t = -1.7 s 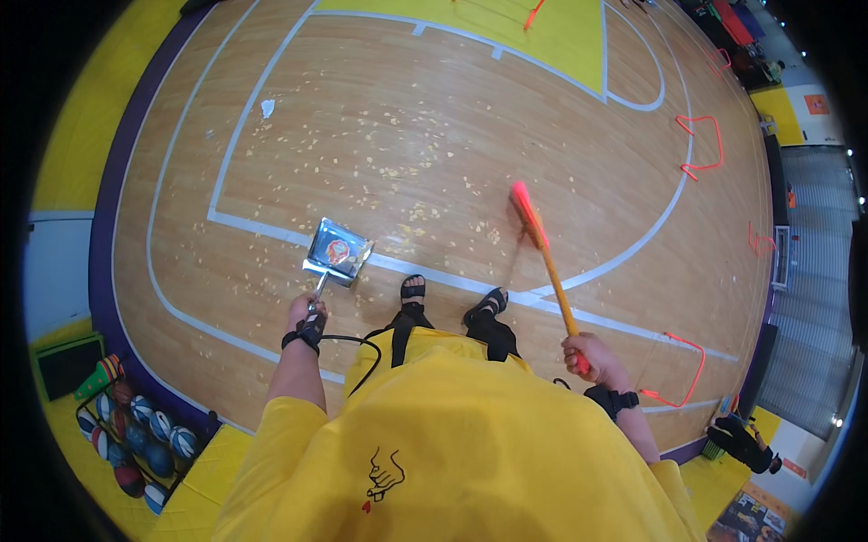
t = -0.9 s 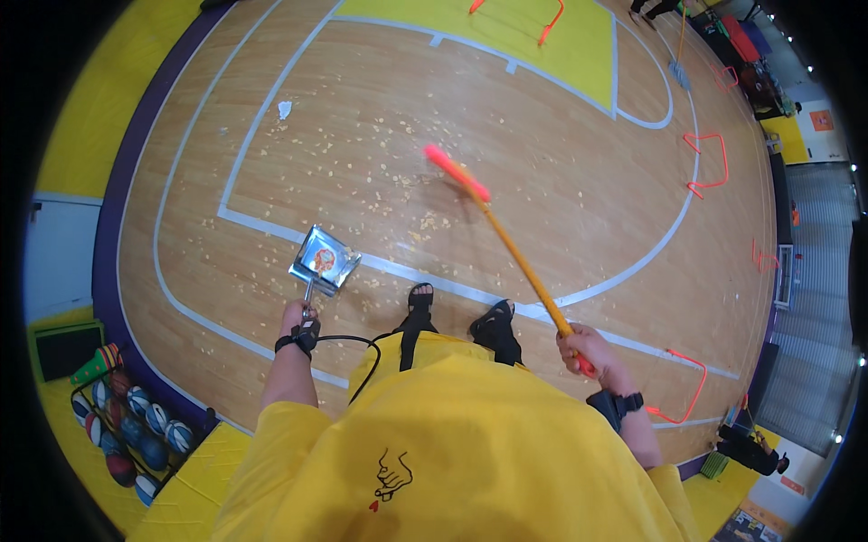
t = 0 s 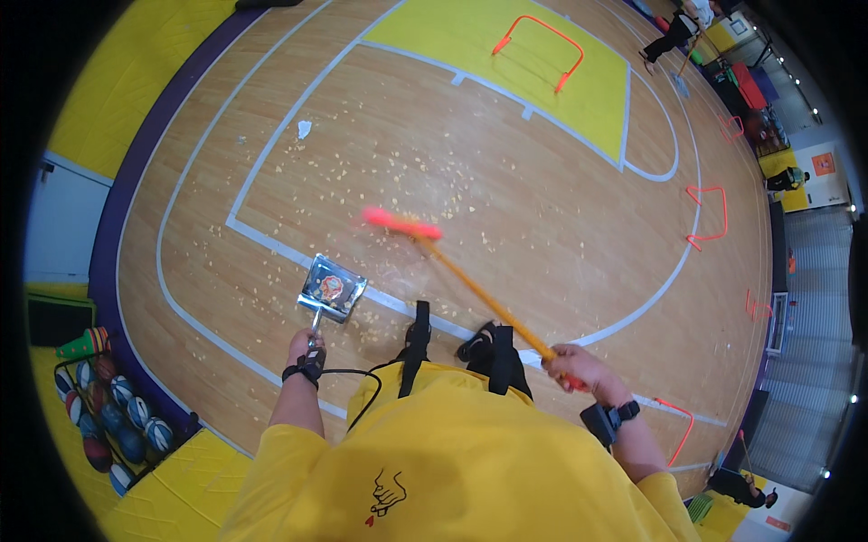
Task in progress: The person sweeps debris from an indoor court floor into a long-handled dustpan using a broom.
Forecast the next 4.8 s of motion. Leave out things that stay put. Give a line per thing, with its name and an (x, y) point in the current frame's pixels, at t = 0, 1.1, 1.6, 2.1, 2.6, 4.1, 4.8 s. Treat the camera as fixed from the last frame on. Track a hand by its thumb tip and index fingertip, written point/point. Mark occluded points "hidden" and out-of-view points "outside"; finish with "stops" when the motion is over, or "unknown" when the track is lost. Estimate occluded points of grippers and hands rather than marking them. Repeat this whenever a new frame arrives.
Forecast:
broom with orange handle and pink head: (457, 271) (492, 195) (491, 157) (443, 242) (410, 172) (367, 341) (384, 113)
long-handled metal dustpan: (331, 291) (375, 284) (368, 281) (344, 330) (332, 371) (335, 398) (299, 304)
left hand: (313, 330)/(315, 334) (359, 327)/(363, 331) (357, 334)/(362, 337) (346, 377)/(349, 380) (342, 419)/(345, 422) (342, 434)/(346, 441) (307, 362)/(310, 363)
right hand: (549, 367)/(548, 366) (600, 260)/(599, 261) (538, 218)/(541, 224) (568, 288)/(569, 288) (475, 219)/(479, 221) (498, 315)/(494, 307) (443, 156)/(449, 159)

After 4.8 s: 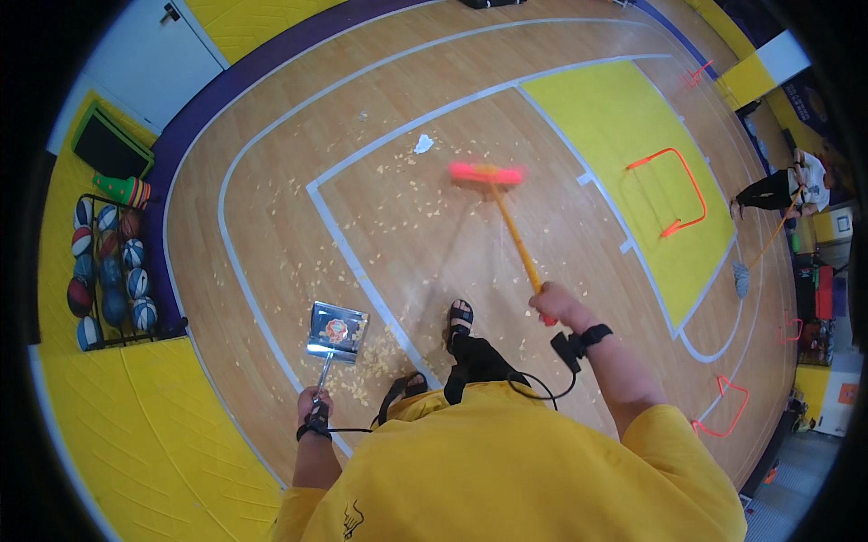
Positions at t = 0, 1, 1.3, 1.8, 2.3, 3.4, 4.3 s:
broom with orange handle and pink head: (507, 220) (533, 136) (489, 137) (359, 158) (390, 107) (316, 142) (251, 148)
long-handled metal dustpan: (335, 333) (334, 277) (330, 240) (311, 207) (315, 214) (341, 282) (358, 349)
left hand: (316, 386)/(319, 389) (309, 318)/(311, 321) (306, 281)/(306, 285) (300, 249)/(301, 254) (308, 265)/(310, 268) (370, 324)/(372, 320) (404, 383)/(406, 383)
right hand: (534, 301)/(538, 302) (561, 193)/(565, 195) (524, 200)/(532, 206) (467, 166)/(474, 175) (470, 123)/(477, 127) (384, 130)/(393, 127) (290, 123)/(293, 119)

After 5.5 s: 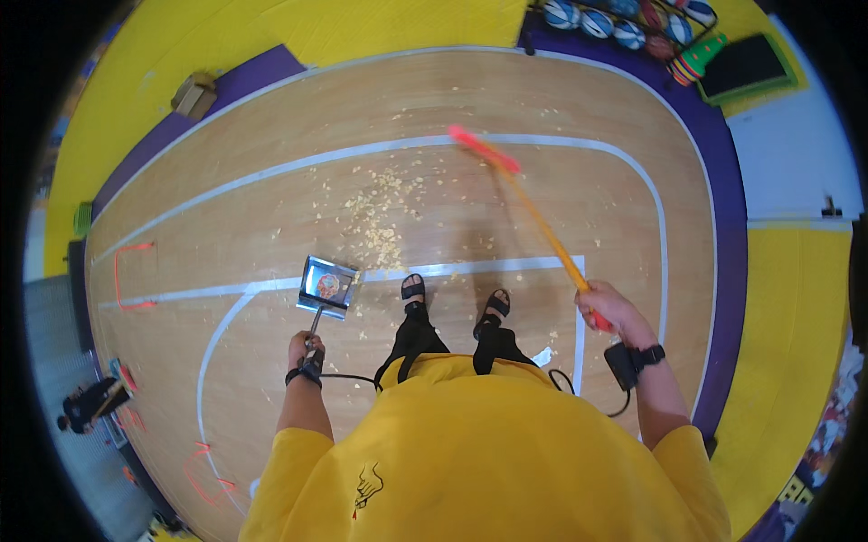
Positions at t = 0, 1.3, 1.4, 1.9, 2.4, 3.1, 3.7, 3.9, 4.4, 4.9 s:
broom with orange handle and pink head: (525, 201) (361, 188) (335, 225) (338, 221) (587, 90) (437, 149) (485, 40) (442, 72) (345, 266) (346, 196)
long-handled metal dustpan: (327, 289) (292, 296) (297, 293) (285, 298) (316, 254) (357, 182) (341, 244) (341, 257) (322, 317) (330, 365)
left hand: (310, 332)/(311, 335) (285, 336)/(284, 341) (288, 333)/(288, 338) (280, 335)/(281, 341) (291, 308)/(292, 313) (336, 227)/(336, 230) (326, 308)/(329, 311) (335, 317)/(337, 320) (337, 353)/(340, 352) (345, 400)/(350, 401)
right hand: (580, 300)/(583, 303) (412, 259)/(421, 260) (413, 290)/(423, 290) (450, 294)/(456, 296) (595, 132)/(600, 135) (571, 196)/(571, 205) (513, 86)/(519, 91) (494, 125)/(501, 131) (466, 209)/(477, 207) (441, 199)/(449, 192)

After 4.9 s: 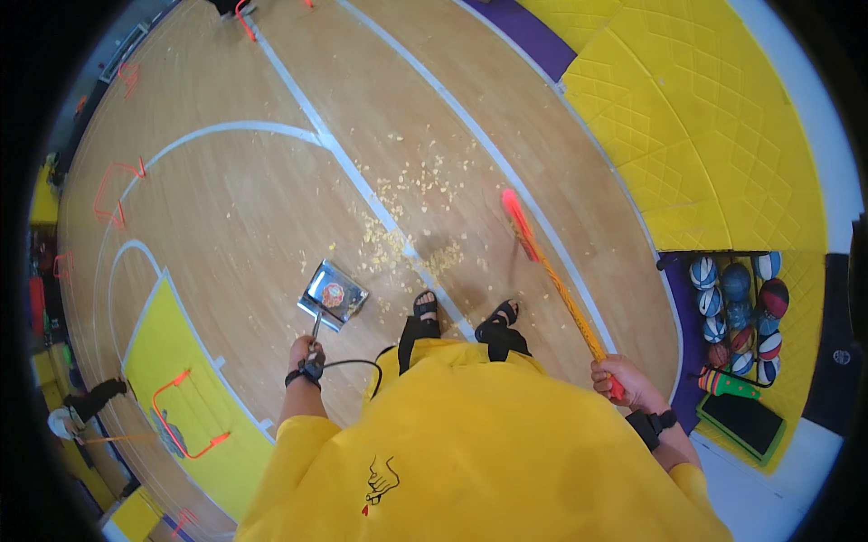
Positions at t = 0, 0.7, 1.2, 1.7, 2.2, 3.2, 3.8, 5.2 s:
broom with orange handle and pink head: (551, 274) (413, 255) (590, 151) (486, 199) (435, 214) (334, 282) (342, 215) (232, 152)
long-handled metal dustpan: (332, 297) (336, 261) (354, 267) (390, 235) (329, 305) (300, 337) (293, 294) (238, 200)
left hand: (311, 334)/(315, 339) (314, 317)/(317, 323) (325, 316)/(328, 321) (367, 286)/(371, 290) (333, 357)/(336, 360) (313, 380)/(316, 383) (290, 342)/(293, 346) (225, 234)/(225, 239)
right hand: (597, 368)/(605, 371) (549, 345)/(546, 347) (619, 207)/(625, 212) (594, 258)/(598, 263) (580, 272)/(582, 273) (485, 313)/(486, 314) (449, 251)/(453, 250) (293, 164)/(290, 167)

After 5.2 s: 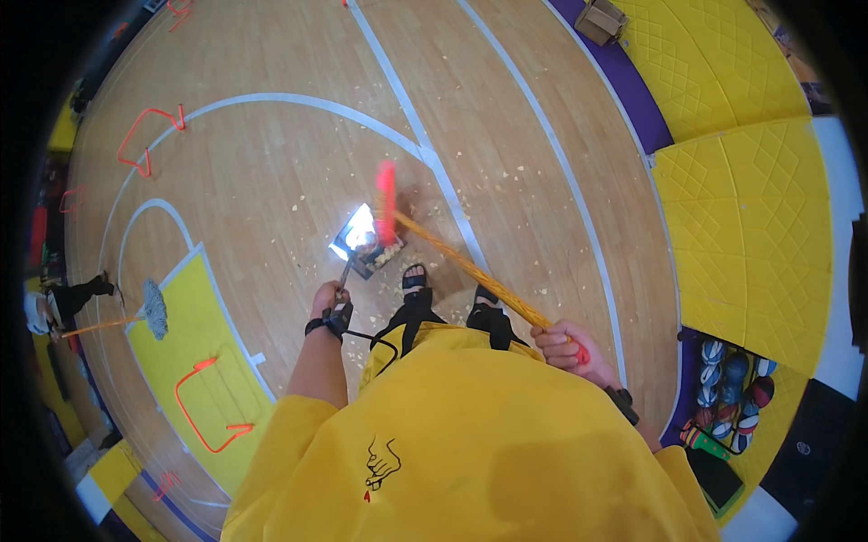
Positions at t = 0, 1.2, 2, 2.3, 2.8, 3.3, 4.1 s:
broom with orange handle and pink head: (441, 247) (365, 225) (603, 165) (487, 115) (552, 58) (583, 53) outside
long-handled metal dustpan: (364, 243) (343, 210) (353, 194) (394, 147) (414, 94) (411, 79) (410, 37)
left hand: (343, 281)/(344, 288) (309, 249)/(309, 254) (318, 232)/(318, 239) (357, 184)/(358, 188) (371, 132)/(372, 136) (378, 101)/(378, 102) (388, 62)/(389, 63)
right hand: (558, 328)/(556, 332) (478, 301)/(478, 307) (600, 230)/(604, 235) (583, 202)/(586, 208) (633, 150)/(630, 153) (598, 98)/(601, 105) (610, 25)/(612, 27)

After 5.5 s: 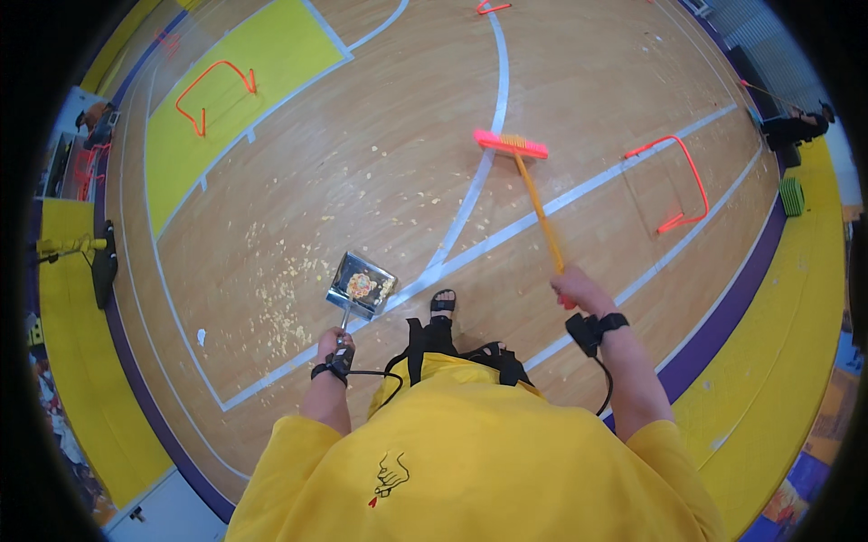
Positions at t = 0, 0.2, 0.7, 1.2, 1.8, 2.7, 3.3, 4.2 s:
broom with orange handle and pink head: (530, 188) (473, 241) (428, 222) (396, 139) (415, 379) (391, 454) (316, 284) (277, 336)
long-handled metal dustpan: (359, 287) (361, 287) (343, 318) (373, 349) (379, 408) (381, 434) (360, 437) (312, 403)
left hand: (342, 328)/(343, 333) (339, 332)/(342, 336) (343, 378)/(347, 382) (387, 423)/(392, 424) (399, 449)/(403, 449) (405, 467)/(410, 469) (385, 467)/(389, 470) (338, 438)/(341, 437)
right hand: (558, 285)/(561, 291) (555, 341)/(560, 342) (561, 269)/(565, 271) (450, 184)/(463, 187) (550, 362)/(552, 352) (483, 415)/(485, 415) (394, 282)/(401, 280) (344, 273)/(350, 266)

